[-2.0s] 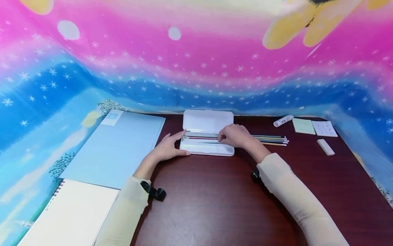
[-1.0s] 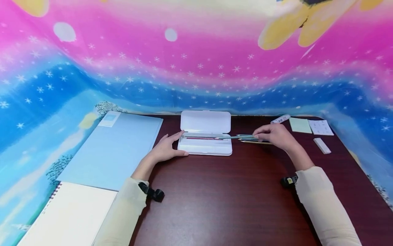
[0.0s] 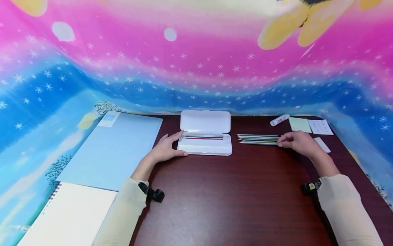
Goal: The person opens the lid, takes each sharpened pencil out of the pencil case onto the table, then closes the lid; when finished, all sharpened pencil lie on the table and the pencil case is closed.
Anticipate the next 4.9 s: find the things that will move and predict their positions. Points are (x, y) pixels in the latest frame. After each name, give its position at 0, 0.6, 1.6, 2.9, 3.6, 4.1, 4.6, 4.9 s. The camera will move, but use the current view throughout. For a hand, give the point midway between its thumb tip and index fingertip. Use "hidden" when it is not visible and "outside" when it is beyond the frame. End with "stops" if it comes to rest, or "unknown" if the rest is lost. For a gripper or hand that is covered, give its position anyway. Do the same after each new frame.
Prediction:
red pencil: (205, 138) (205, 138) (205, 138) (206, 138) (227, 132) (243, 133) (255, 138) (261, 142)
right hand: (274, 143) (273, 143) (222, 134) (217, 139) (240, 132) (256, 134) (268, 139) (274, 143)

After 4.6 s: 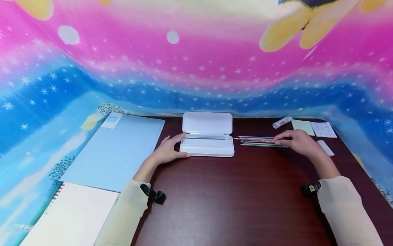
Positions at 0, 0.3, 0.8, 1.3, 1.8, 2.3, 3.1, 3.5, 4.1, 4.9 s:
red pencil: (257, 140) (263, 144) stops
light blue pencil: (207, 138) (207, 138) (207, 138) (207, 138) (207, 138) (207, 138) (211, 136) (228, 134) (249, 137) (264, 148)
right hand: (270, 141) (276, 145) (275, 148) (266, 142) (232, 137) (219, 140) (225, 137) (244, 135) (264, 140) (277, 148)

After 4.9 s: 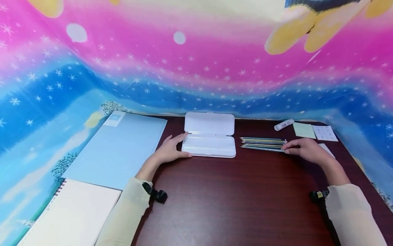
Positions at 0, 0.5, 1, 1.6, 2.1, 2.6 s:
right hand: (278, 150) (279, 151) (279, 147) (245, 127) (232, 122) (228, 132)

